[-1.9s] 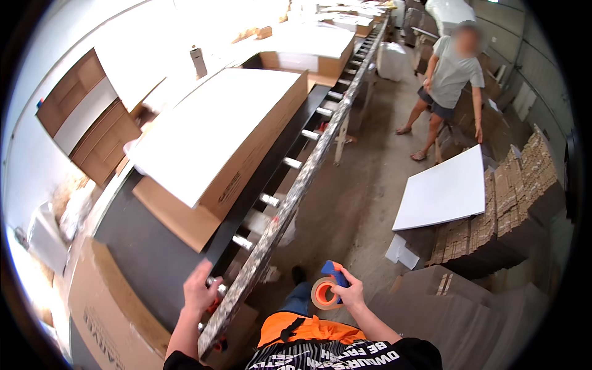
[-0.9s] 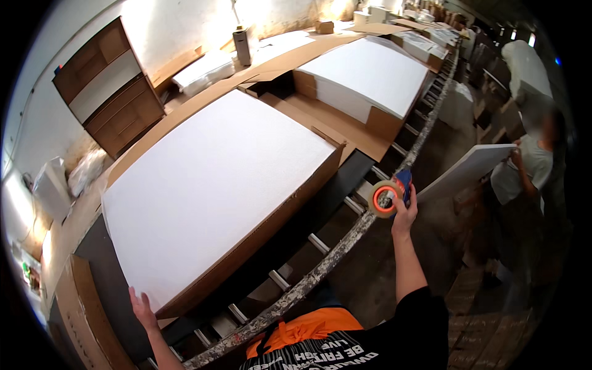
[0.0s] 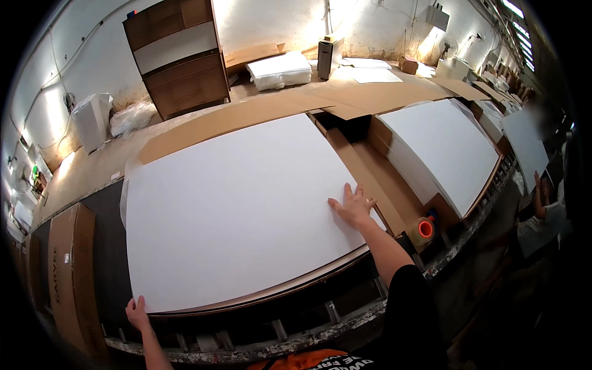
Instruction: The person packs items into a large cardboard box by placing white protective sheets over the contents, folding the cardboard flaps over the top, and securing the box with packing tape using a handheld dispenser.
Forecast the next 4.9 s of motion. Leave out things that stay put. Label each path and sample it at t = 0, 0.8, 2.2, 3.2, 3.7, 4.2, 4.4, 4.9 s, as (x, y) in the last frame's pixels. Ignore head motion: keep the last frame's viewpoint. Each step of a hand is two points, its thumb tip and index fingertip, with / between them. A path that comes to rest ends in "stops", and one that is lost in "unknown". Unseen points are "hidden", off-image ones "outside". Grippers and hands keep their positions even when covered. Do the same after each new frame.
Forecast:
large GARVEE cardboard box: (245, 217) (245, 217) (245, 217) (229, 238) (220, 234) (212, 230) (212, 224) (217, 216)
white protective foam sheet: (240, 213) (232, 220) (222, 209) (208, 225) stops
left hand: (137, 297)/(133, 302) (141, 298)/(129, 293) (215, 290)/(197, 270) (247, 295)/(236, 275) stops
right hand: (330, 202)/(350, 187) (322, 205)/(338, 191) (257, 265)/(265, 243) (319, 117)/(316, 115) unknown

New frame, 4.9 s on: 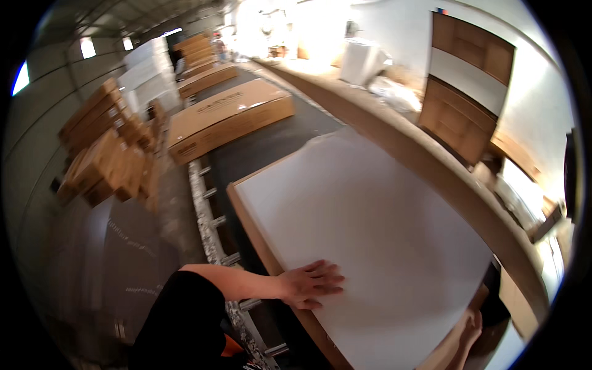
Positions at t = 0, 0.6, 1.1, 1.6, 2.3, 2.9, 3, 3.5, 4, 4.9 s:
blue and orange tape dispenser: outside outside outside outside outside outside outside outside (382, 342) outside
large GARVEE cardboard box: (375, 236) (387, 259) (375, 267) (385, 277) (363, 299) (379, 254) (386, 252) (375, 241) (366, 240) (366, 240)
left hand: (321, 308)/(344, 292) (290, 321)/(303, 319) (303, 299)/(321, 295) (362, 280)/(376, 270) (445, 179)/(442, 177) (309, 320)/(350, 318) (307, 314)/(349, 314) (309, 315)/(341, 319) (315, 327)/(342, 334) (259, 245)/(293, 236)
right hand: (478, 322)/(478, 316) (325, 342)/(374, 326) (322, 343)/(347, 345) (353, 357)/(360, 357) (336, 352)/(335, 355) (355, 369)/outside outside outside (385, 348)/(405, 339) outside

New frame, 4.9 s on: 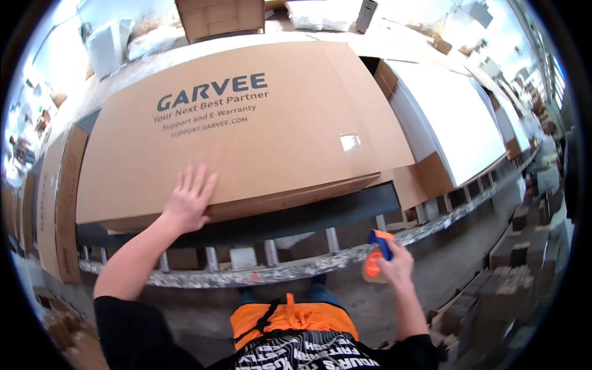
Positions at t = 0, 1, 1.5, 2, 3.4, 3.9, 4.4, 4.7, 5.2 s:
blue and orange tape dispenser: (377, 257) (226, 240) (244, 163) (181, 175) (181, 175) (181, 175) (200, 179) (156, 181) (122, 232)
large GARVEE cardboard box: (240, 134) (240, 134) (218, 137) (220, 127) (212, 150) (219, 152) (222, 130) stops
left hand: (205, 222)/(213, 176) (200, 214)/(204, 193) (130, 233)/(113, 206) (124, 218)/(122, 214) (126, 240)/(125, 240) (127, 238)/(124, 204) (125, 234)/(128, 199) (130, 227)/(132, 192) (136, 225)/(130, 188)
right hand: (379, 257)/(386, 237) (231, 245)/(236, 234) (262, 162)/(264, 138) (162, 161)/(164, 139) (135, 203)/(143, 164) (144, 225)/(144, 208) (220, 185)/(230, 167) (171, 173)/(182, 155) (135, 236)/(144, 233)

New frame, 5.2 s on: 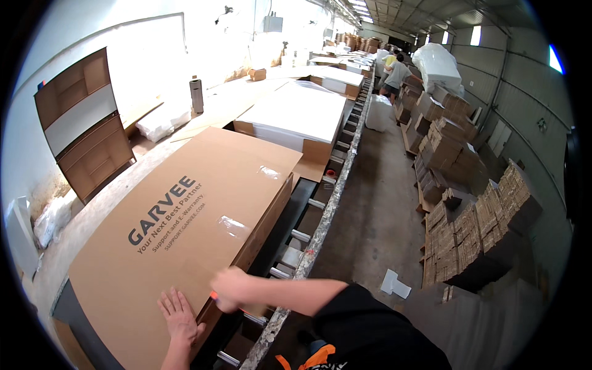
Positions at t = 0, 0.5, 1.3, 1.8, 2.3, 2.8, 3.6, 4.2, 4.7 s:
blue and orange tape dispenser: (218, 298) (243, 321) (203, 365) (214, 359) (233, 337) (215, 306) (200, 310) (280, 205) (302, 184)
left hand: (205, 326)/(176, 293) (186, 349)/(160, 327) (186, 354)/(156, 333) (193, 345)/(149, 329) (207, 344)/(215, 343) outside (163, 357)/(148, 350) (224, 271)/(201, 265) (278, 207)/(255, 198)
right hand: (226, 302)/(229, 296) (250, 330)/(250, 321) (210, 369)/(212, 359) (242, 355)/(209, 355) (254, 326)/(228, 339) (246, 290)/(218, 305) (217, 336)/(206, 331) (294, 211)/(284, 206) (297, 203)/(291, 198)

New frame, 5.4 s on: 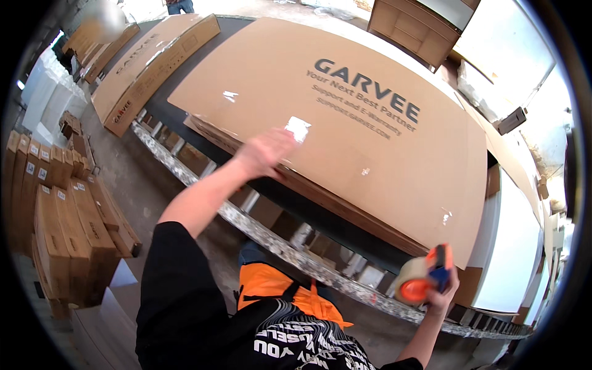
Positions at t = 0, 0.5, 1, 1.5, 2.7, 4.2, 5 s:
blue and orange tape dispenser: (426, 277) (417, 218) (378, 201) (329, 111) (329, 111) (329, 111) (408, 233)
large GARVEE cardboard box: (338, 134) (299, 98) (333, 96) (369, 122) (321, 175) (327, 143) (319, 150)
left hand: (280, 177)/(298, 140) (192, 128)/(196, 95) (231, 96)/(233, 83) (309, 172)/(315, 174) (255, 255)/(264, 202) (337, 266)/(364, 243) (346, 264)/(376, 234)
right hand: (428, 292)/(443, 256) (432, 237)/(431, 224) (384, 218)/(397, 204) (395, 130)/(402, 129) (398, 278)/(396, 282) (402, 269)/(404, 266) (407, 242)/(436, 211)

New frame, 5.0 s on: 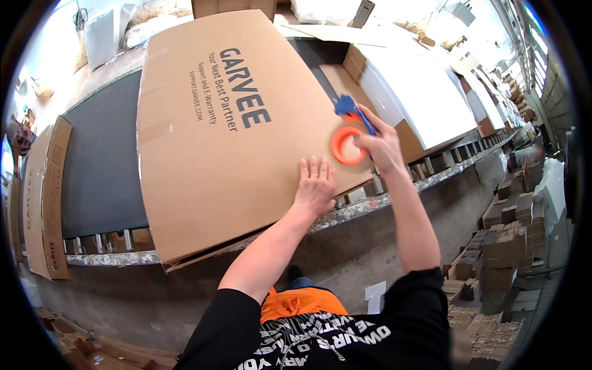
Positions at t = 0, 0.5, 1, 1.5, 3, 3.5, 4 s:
blue and orange tape dispenser: (352, 137) (365, 221) (326, 222) (207, 204) (362, 202) (271, 259) (217, 258)
large GARVEE cardboard box: (236, 143) (228, 132) stops
left hand: (331, 203)/(329, 163) (323, 201)/(348, 165) (274, 207)/(293, 173) (177, 248)/(169, 209) (155, 267)/(134, 215) (316, 243)/(336, 242) (283, 219)/(279, 211)
right hand: (358, 140)/(357, 107) (366, 225)/(364, 215) (308, 233)/(310, 226) (200, 235)/(205, 214) (374, 199)/(359, 192) (283, 250)/(296, 224) (222, 271)/(241, 247)

